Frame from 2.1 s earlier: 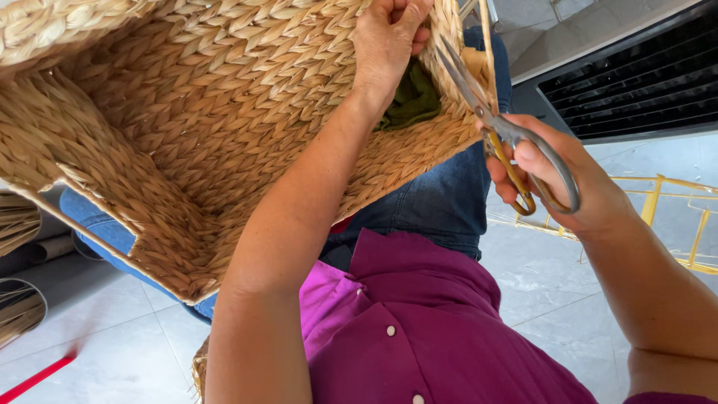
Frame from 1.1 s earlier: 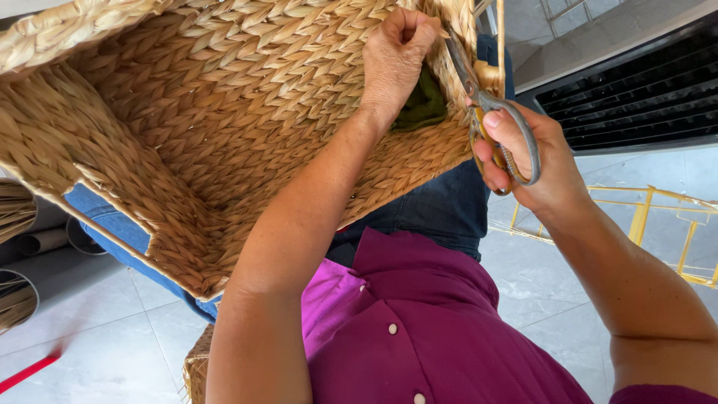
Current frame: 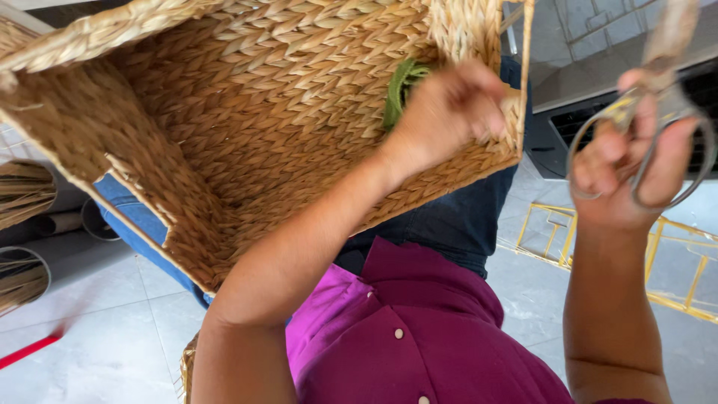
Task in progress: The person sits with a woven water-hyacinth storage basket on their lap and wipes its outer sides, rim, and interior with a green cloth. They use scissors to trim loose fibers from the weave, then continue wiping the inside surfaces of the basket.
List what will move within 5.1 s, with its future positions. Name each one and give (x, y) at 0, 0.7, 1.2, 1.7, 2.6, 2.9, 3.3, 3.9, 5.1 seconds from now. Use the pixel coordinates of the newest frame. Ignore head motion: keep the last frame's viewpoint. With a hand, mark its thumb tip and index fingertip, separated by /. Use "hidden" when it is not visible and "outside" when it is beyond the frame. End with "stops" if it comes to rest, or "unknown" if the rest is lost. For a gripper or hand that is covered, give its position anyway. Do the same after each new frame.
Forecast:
woven water-hyacinth basket: (275, 123) (293, 101) (302, 101) (300, 104) (277, 144) (271, 140) (272, 154) (275, 154) (282, 163)
green cloth: (404, 90) (404, 90) (404, 90) (404, 90) (333, 177) (266, 224) (388, 156) (264, 225) (412, 146)
left hand: (489, 104)/(491, 94) (428, 204)/(429, 153) (438, 190)/(435, 140) (420, 202)/(409, 158) (310, 264)/(317, 244) (225, 269)/(187, 265) (213, 250)/(181, 218) (211, 251)/(181, 227) (218, 242)/(189, 224)
right hand: (681, 126)/(619, 103) outside outside outside (340, 169)/(318, 145) (261, 236)/(262, 209) (387, 167)/(390, 158) (275, 261)/(262, 237) (417, 163)/(422, 150)

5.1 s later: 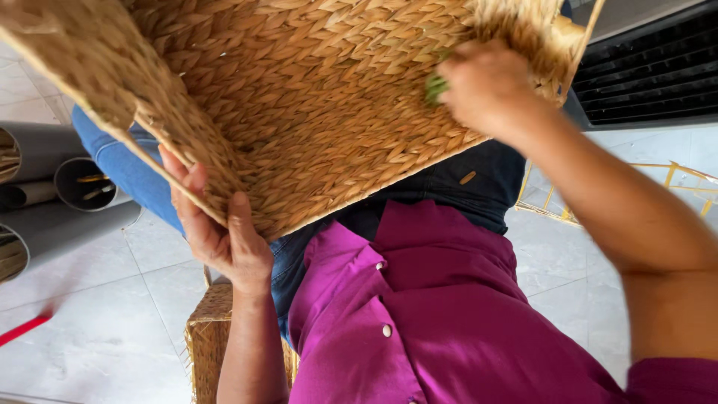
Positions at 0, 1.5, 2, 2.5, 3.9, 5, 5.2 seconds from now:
woven water-hyacinth basket: (309, 95) (294, 42) (296, 80) (314, 96) (336, 86) stops
green cloth: (441, 83) (358, 186) (405, 177) (416, 176) (319, 168) (383, 89) (319, 131)
left hand: (238, 192)/(204, 171) (58, 133)/(76, 81) unknown
right hand: (446, 103)/(451, 88) (389, 209)/(362, 189) (431, 201)/(407, 181) (434, 211)/(413, 188) (348, 178)/(308, 157) (394, 139)/(376, 104) (309, 176)/(291, 157)

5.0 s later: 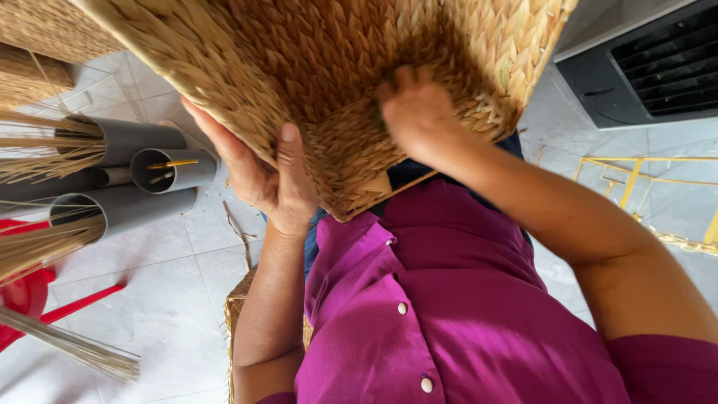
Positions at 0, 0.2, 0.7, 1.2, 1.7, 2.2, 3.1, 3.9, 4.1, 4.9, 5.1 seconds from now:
woven water-hyacinth basket: (342, 73) (339, 67) (345, 71) (346, 80) (348, 75) (358, 60) (352, 62) (380, 32) (388, 15) (399, 65) (381, 72)
green cloth: (402, 79) (338, 118) (408, 84) (416, 85) (358, 146) (401, 84) (357, 138) (422, 84) (398, 103) (347, 140) (351, 137)
left hand: (287, 127)/(190, 112) (283, 133)/(183, 116) (293, 125)/(202, 105) (285, 117)/(185, 100) (283, 117)/(190, 99) (295, 117)/(207, 94) (286, 111)/(187, 91) (310, 132)/(252, 96) (285, 73)/outside unknown
right hand: (411, 125)/(395, 94) (328, 159)/(313, 141) (431, 121)/(418, 92) (440, 121)/(427, 106) (374, 191)/(349, 176) (376, 148)/(362, 130) (367, 180)/(345, 168) (438, 111)/(422, 87) (411, 117)/(402, 93) (329, 173)/(317, 155) (330, 172)/(310, 157)

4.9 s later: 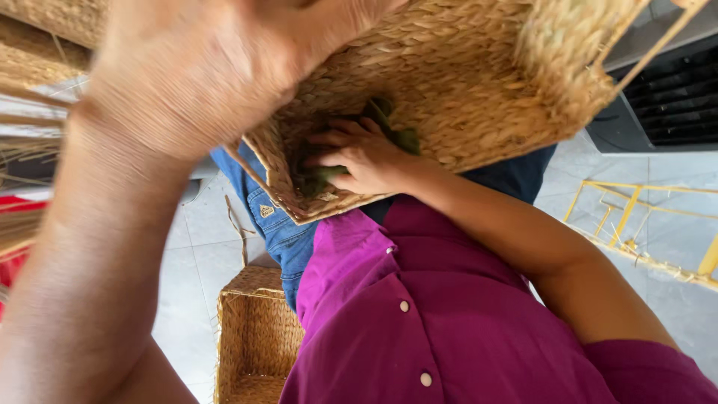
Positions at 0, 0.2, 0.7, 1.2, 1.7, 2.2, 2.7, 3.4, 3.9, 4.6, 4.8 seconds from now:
woven water-hyacinth basket: (409, 79) (391, 84) (357, 96) (360, 85) (360, 92) (359, 89) (376, 79) (369, 93) (368, 94) (379, 70) (379, 73)
green cloth: (353, 146) (357, 144) (479, 76) (340, 148) (448, 97) (412, 151) (370, 142) (444, 100) (381, 139) (327, 185) (394, 148)
right hand: (333, 177)/(322, 158) (334, 176)/(316, 159) (479, 101)/(471, 88) (337, 180)/(320, 164) (431, 126)/(432, 117) (437, 164)/(423, 157) (354, 176)/(337, 156) (453, 107)/(443, 98) (392, 151)/(385, 144) (323, 196)/(321, 176) (406, 154)/(404, 141)

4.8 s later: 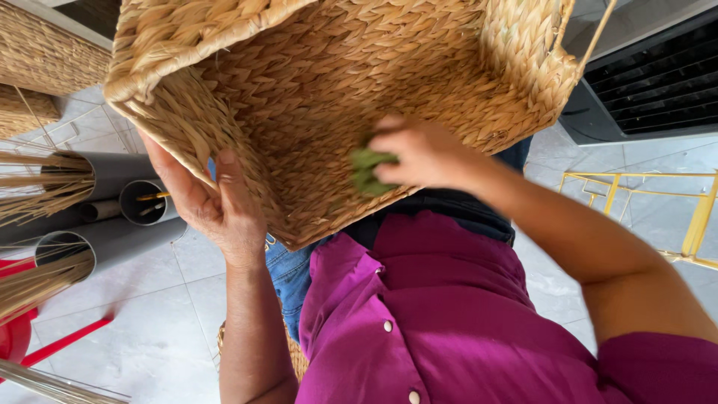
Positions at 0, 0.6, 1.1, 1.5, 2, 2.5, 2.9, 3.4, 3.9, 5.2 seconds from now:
woven water-hyacinth basket: (348, 101) (365, 85) (361, 83) (363, 73) (361, 74) (359, 68) (368, 68) (367, 76) (365, 77) (361, 91)
green cloth: (372, 168) (295, 60) outside (360, 17) (396, 9) (322, 39) (354, 28) (371, 65) (400, 65) (448, 40)
left hand: (227, 155)/(154, 129) (240, 164)/(168, 118) (243, 171)/(172, 110) (246, 168)/(175, 106) (249, 170)/(175, 107) (241, 168)/(168, 108) (251, 167)/(174, 101) (251, 161)/(177, 102) (251, 164)/(174, 107) (253, 162)/(180, 115)
right hand: (385, 173)/(382, 160) (276, 105)/(255, 73) outside (325, 58)/(302, 33) (407, 6)/(397, 8) (312, 116)/(289, 105) (384, 69)/(368, 71) (355, 116)/(339, 101) (434, 106)/(399, 105) (456, 24)/outside

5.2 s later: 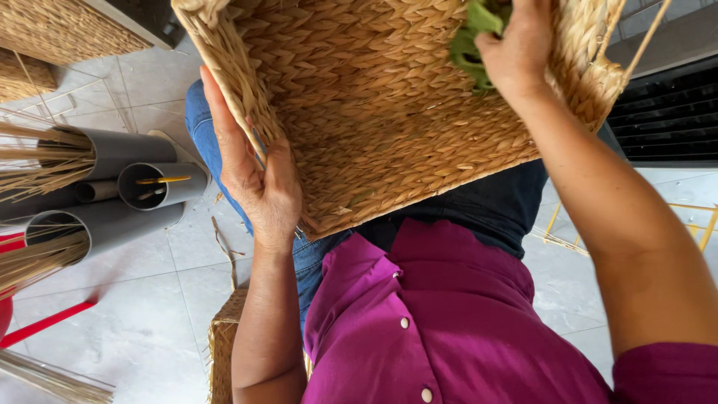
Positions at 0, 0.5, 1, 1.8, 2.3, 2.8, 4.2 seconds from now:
woven water-hyacinth basket: (398, 90) (395, 75) (403, 75) (393, 84) (388, 83) (390, 87) (403, 81)
green cloth: (477, 47) (336, 25) (458, 16) (452, 64) (364, 111) (420, 79) (441, 38)
left hand: (276, 152)/(211, 95) (266, 150)/(197, 87) (275, 149)/(211, 80) (274, 153)/(205, 87) (270, 154)/(203, 93) (270, 153)/(202, 97) (274, 144)/(215, 77)
right hand: (487, 31)/outside (309, 74)/(267, 33) (463, 1)/outside (455, 111)/(438, 101) (356, 151)/(334, 131) (436, 113)/(407, 96) outside

